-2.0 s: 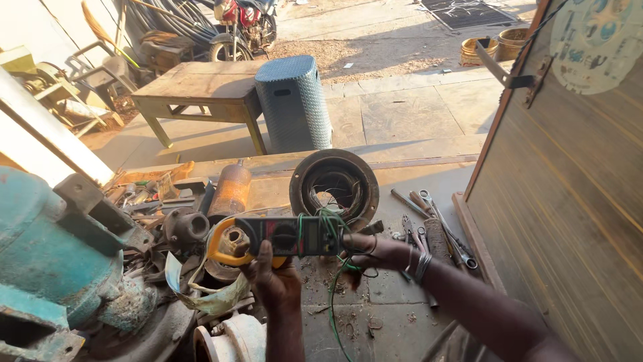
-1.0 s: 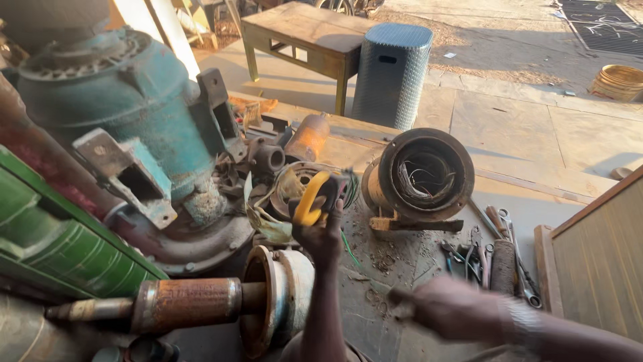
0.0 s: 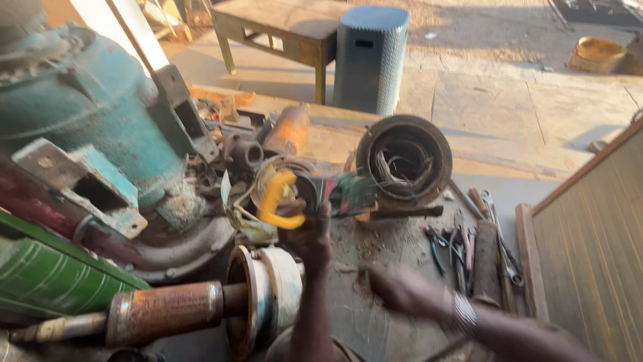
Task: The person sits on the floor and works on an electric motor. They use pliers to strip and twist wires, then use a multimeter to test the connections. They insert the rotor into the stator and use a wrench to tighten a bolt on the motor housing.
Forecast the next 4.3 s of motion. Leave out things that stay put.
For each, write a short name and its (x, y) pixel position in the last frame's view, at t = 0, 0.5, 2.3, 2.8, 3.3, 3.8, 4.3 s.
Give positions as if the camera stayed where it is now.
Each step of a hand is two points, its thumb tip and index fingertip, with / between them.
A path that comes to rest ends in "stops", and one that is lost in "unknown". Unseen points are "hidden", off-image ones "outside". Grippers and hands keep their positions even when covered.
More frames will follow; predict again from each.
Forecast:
clamp multimeter with yellow jaws and green leads: (313, 198) (334, 204) hidden hidden hidden hidden hidden
cylindrical motor stator housing: (404, 164) (404, 164) (404, 164) (404, 164) (404, 164) (395, 169) (397, 187)
left hand: (329, 208)/(306, 202) (349, 217)/(326, 205) (440, 263)/(435, 251) (454, 282)/(446, 262) (427, 281)/(422, 263) (358, 214)/(350, 212) (356, 209)/(350, 201)
right hand: (381, 279)/(368, 262) (394, 275)/(387, 269) unknown

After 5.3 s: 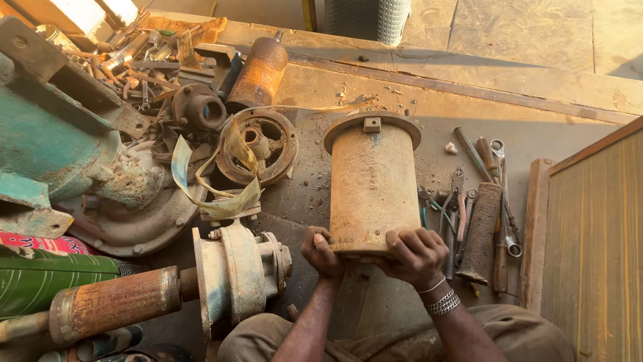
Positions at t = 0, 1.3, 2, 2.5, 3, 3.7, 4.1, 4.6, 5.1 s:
cylindrical motor stator housing: (374, 183) (328, 114) (318, 95) (311, 81) stops
rusty rotor shaft with pump casing: (189, 284) (189, 284) (189, 284) (189, 284) (181, 281) (172, 292) (179, 287) (196, 285) (199, 286)
left hand: (319, 235)/(328, 239) (283, 93)/(276, 94) unknown
right hand: (366, 252)/(390, 234) (328, 109)/(346, 91) unknown

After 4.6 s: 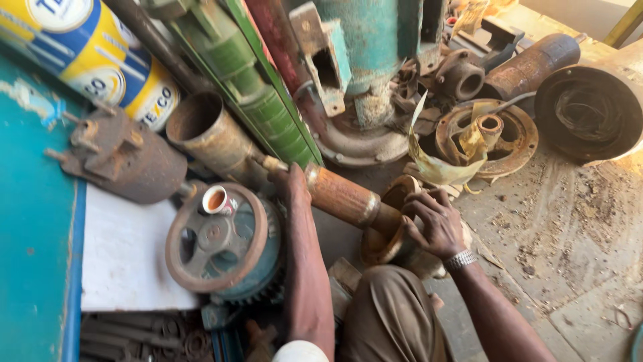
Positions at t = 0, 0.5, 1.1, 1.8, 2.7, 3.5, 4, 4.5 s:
rusty rotor shaft with pump casing: (382, 216) (395, 219) (424, 233) (438, 259) (508, 293) outside (583, 238) (602, 236)
left hand: (294, 164)/(278, 170) (304, 158)/(286, 167) (329, 173)/(285, 161) (373, 218)/(363, 222) (515, 341)/(504, 346) outside (642, 58)/(636, 34) outside
right hand: (405, 220)/(406, 211) (428, 223)/(428, 215) (466, 228)/(463, 220) (503, 257)/(504, 258) (478, 333)/(478, 334) (561, 315)/(604, 317) (606, 228)/(592, 203) (584, 202)/(575, 185)

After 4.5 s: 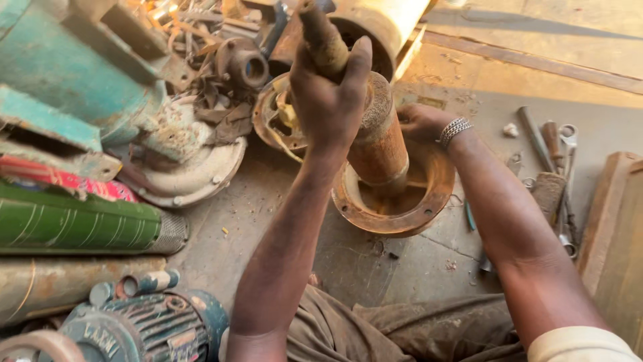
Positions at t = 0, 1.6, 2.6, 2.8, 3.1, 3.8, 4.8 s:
rusty rotor shaft with pump casing: (384, 166) (377, 140) (369, 179) (356, 182) (344, 192) (348, 190) (359, 171)
left hand: (362, 45)/(342, 43) outside (251, 184)/(244, 193) (245, 188)/(246, 194) (241, 203)/(247, 207) (246, 204)/(252, 207) (256, 163)/(262, 168)
right hand: (385, 129)/(376, 117) (407, 109)/(409, 105) (376, 113)/(377, 112) (423, 131)/(432, 120) (428, 174)/(431, 152) (428, 154)/(441, 142) (443, 153)/(459, 142)

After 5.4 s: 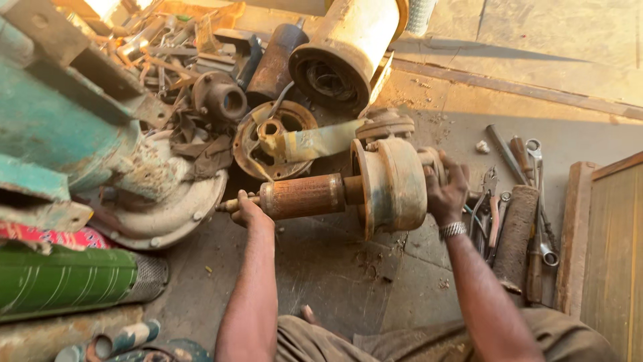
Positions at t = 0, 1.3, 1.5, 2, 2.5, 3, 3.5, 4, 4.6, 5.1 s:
yellowish curled strap: (316, 141) (213, 88) (201, 100) (175, 124) (183, 102) (199, 135) stops
left hand: (237, 190)/(246, 195) (199, 105)/(194, 95) (204, 132)/(200, 129) (172, 143)/(156, 141) (238, 127)/(207, 111) (389, 221)/(355, 181) (384, 210)/(353, 177) (381, 206)/(363, 192) (378, 212)/(353, 196) (374, 213)/(356, 195)
right hand: (428, 167)/(441, 154) (419, 158)/(429, 145) (419, 156)/(429, 142) (426, 159)/(437, 146) (427, 158)/(434, 144) (422, 154)/(434, 138) (460, 212)/(455, 196) (495, 205)/(495, 198) (519, 196)/(528, 187) (519, 201)/(527, 187)

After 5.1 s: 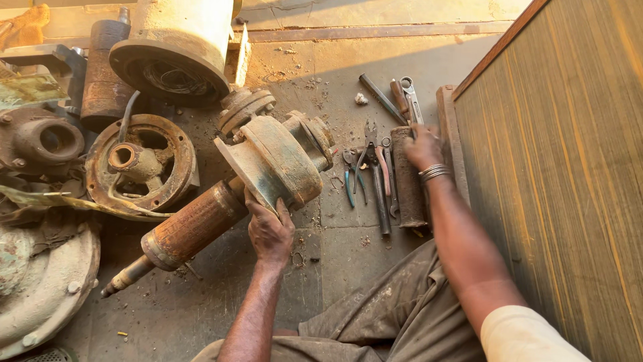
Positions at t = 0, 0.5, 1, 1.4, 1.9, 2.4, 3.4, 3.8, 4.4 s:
rusty rotor shaft with pump casing: (234, 191) (233, 194) (244, 189) (257, 188) (255, 190) (251, 184) (269, 195) (255, 198) (259, 201)
slim steel spanner: (391, 176) (381, 171) (372, 113) (40, 105) (137, 110) (117, 142) (128, 166) (156, 152) (91, 135)
left hand: (279, 201)/(252, 190) (277, 183)/(242, 171) (287, 185)/(266, 176) (303, 193)/(266, 180) (298, 191)/(272, 176) (288, 202)/(268, 170) (302, 216)/(280, 198) (290, 206)/(255, 188) (260, 133)/(264, 128)
right hand: (404, 139)/(407, 124) (381, 147)/(379, 132) (424, 85)/(428, 78) (242, 67)/(236, 55) (190, 49)/(194, 49) (208, 90)/(209, 92) (265, 83)/(265, 90) (245, 77)/(247, 86) (207, 74)/(221, 57)

